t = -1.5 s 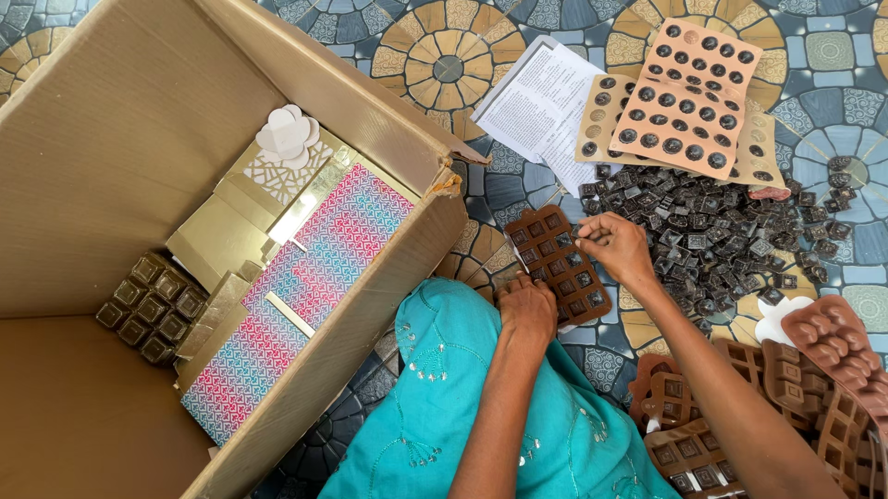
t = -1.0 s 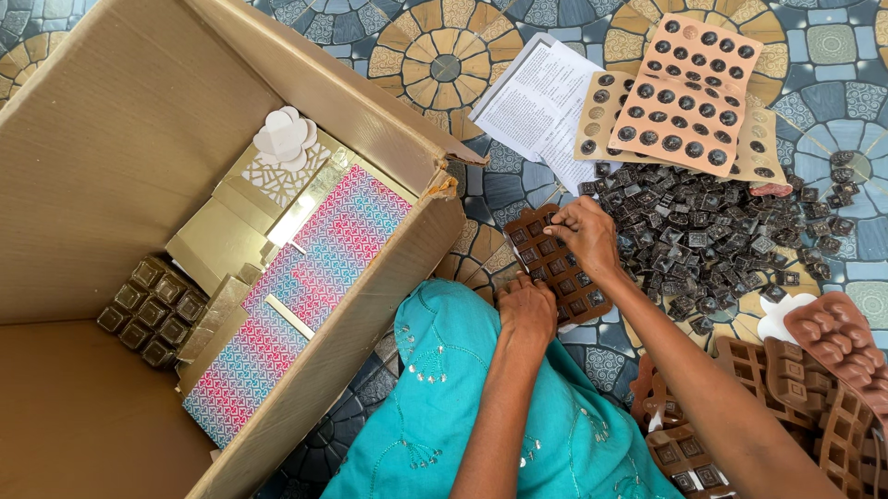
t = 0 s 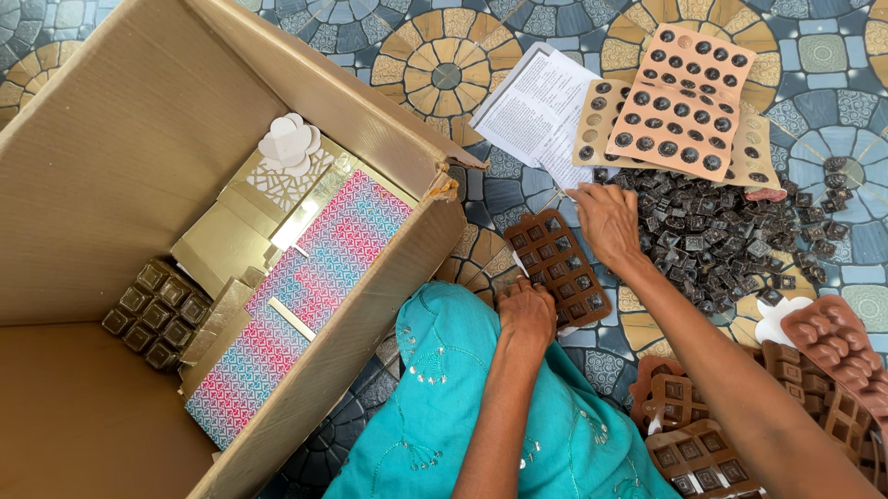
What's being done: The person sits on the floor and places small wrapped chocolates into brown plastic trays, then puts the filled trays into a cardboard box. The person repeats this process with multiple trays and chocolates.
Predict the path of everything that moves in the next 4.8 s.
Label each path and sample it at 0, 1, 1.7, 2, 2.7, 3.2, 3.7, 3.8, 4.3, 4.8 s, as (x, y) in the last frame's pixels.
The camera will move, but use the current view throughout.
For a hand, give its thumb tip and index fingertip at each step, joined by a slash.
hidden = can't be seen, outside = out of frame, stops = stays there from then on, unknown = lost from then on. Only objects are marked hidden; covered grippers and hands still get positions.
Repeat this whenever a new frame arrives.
small dark square chocolate: (572, 194) (537, 237) stops
small dark square chocolate: hidden hidden hidden (588, 210) (551, 250) stops
small dark square chocolate: hidden hidden hidden hidden hidden hidden hidden hidden (586, 236) (562, 266)
right hand: (579, 206)/(571, 192) (536, 244)/(541, 237) (569, 239)/(549, 235) (593, 231)/(577, 214) (555, 263)/(553, 255) (571, 266)/(553, 251) (598, 238)/(583, 223) (596, 240)/(582, 228) (585, 247)/(584, 232) (568, 266)/(563, 253)

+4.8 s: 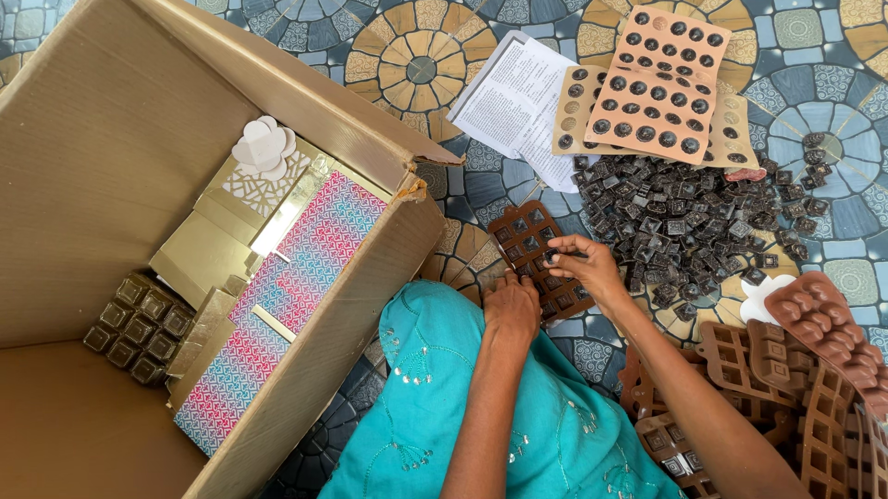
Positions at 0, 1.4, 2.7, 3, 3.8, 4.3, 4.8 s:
small dark square chocolate: hidden (598, 228) (560, 275) (556, 278) stops
right hand: (555, 258)/(550, 244) (592, 238)/(599, 217) (562, 275)/(558, 262) (559, 282)/(555, 269) (602, 255)/(602, 248) (591, 273)/(599, 251) (595, 283)/(597, 263)

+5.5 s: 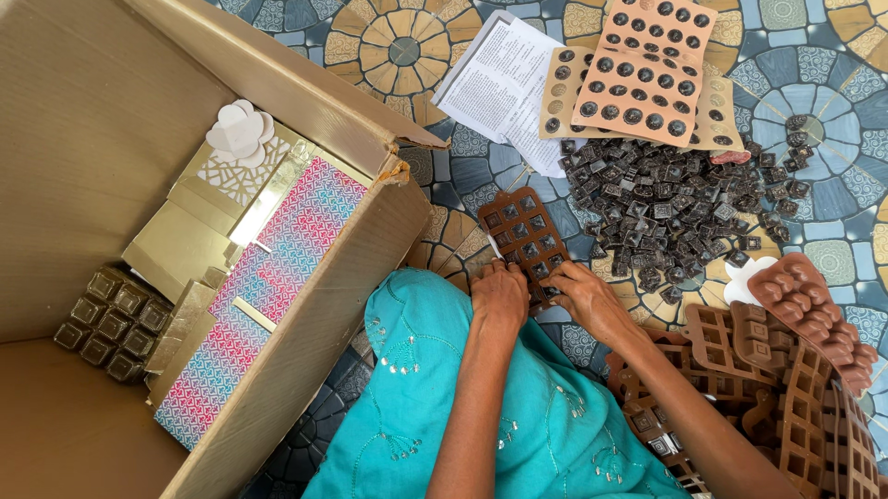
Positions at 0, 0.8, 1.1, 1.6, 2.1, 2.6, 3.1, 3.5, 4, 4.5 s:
small dark square chocolate: hidden (594, 230) (580, 239) (533, 293) stops
small dark square chocolate: hidden hidden hidden hidden hidden (588, 183) (521, 269) stops
left hand: (526, 297)/(507, 269) (524, 299)/(506, 269) (526, 294)/(508, 264) (489, 223)/(487, 214) (470, 220)/(483, 222) (471, 223)/(485, 218) (477, 222)/(490, 221) stops
right hand: (559, 304)/(545, 282) (600, 242)/(596, 226) (579, 246)/(579, 228) (547, 311)/(532, 294) (545, 307)/(528, 294) (581, 203)/(589, 177) (525, 278)/(516, 257) (534, 295)/(515, 270) (531, 309)/(513, 276) (533, 288)/(519, 272)

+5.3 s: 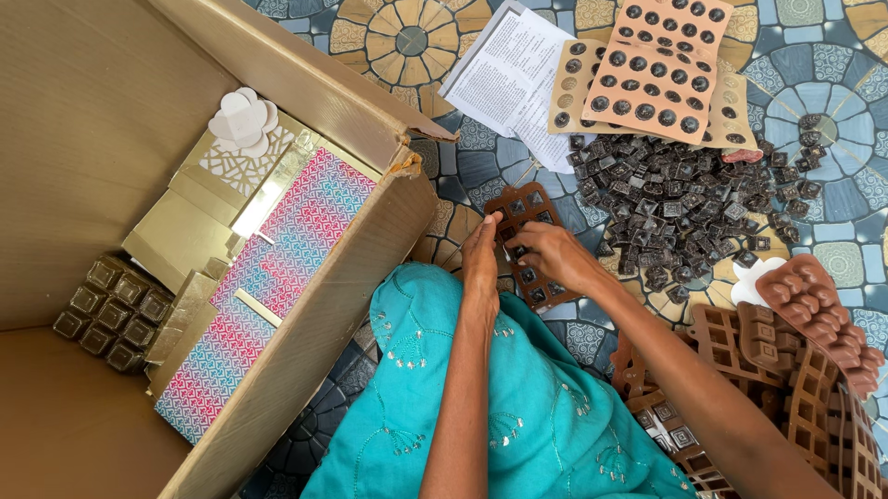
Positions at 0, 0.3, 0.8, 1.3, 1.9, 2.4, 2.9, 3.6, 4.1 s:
small dark square chocolate: hidden hidden hidden (578, 201) (529, 224) (510, 231) stops
right hand: (523, 263)/(512, 243) (526, 267)/(513, 250) (532, 259)/(526, 251) (574, 213)/(572, 195) (534, 232)/(527, 217) (512, 237)/(515, 226) (508, 237)/(511, 228) (584, 220)/(597, 197) (596, 208)/(593, 200)

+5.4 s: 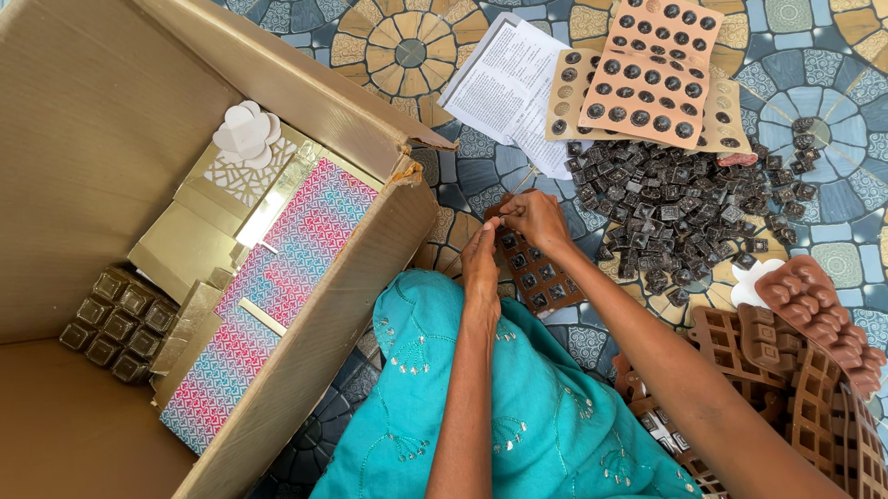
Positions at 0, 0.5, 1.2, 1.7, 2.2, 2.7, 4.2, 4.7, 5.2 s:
brown chocolate tray with square cells: (537, 252) (539, 254) (541, 258) (540, 258) (540, 259) (525, 279) (181, 214) (178, 212) (156, 217)
left hand: (488, 225)/(497, 220) (487, 226)/(496, 222) (490, 226)/(498, 224) (491, 227)/(497, 223) (519, 247)/(513, 253) (503, 273)/(504, 255) (179, 232)/(177, 232) (182, 242)/(171, 239) (151, 260)/(139, 245)
right hand: (506, 221)/(507, 210) (508, 244)/(504, 226) (517, 276)/(528, 227) (547, 242)/(552, 212) (564, 252)/(572, 252) (636, 246)/(574, 259) (235, 178)/(216, 138) (240, 175)/(229, 158) (219, 177)/(205, 148)

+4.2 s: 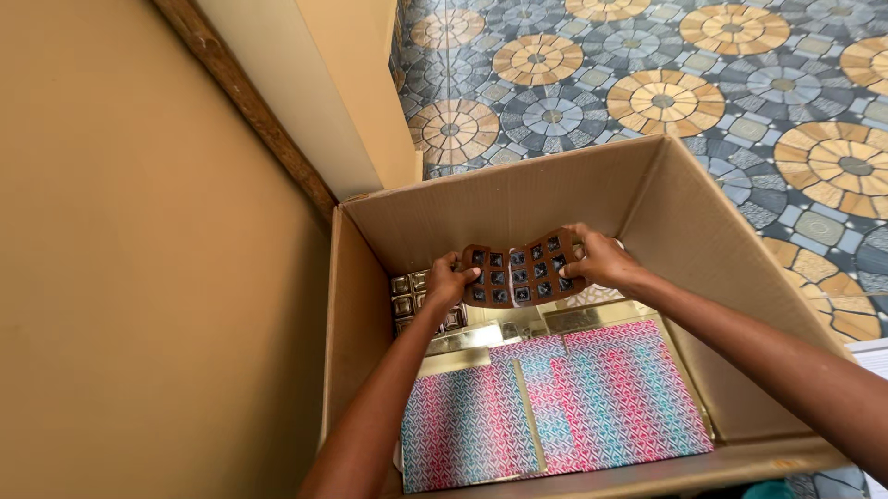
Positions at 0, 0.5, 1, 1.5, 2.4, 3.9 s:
brown chocolate tray with square cells: (523, 273) (509, 265) (502, 262) (484, 248) (485, 245) (554, 293)
left hand: (479, 270)/(471, 267) (466, 274)/(455, 265) (446, 276)/(443, 259) (498, 295)/(462, 259) (500, 296)/(468, 252) outside/(658, 430)
right hand: (566, 270)/(567, 233) (550, 261)/(550, 244) (539, 255)/(540, 228) (504, 284)/(499, 238) (503, 275)/(496, 237) outside

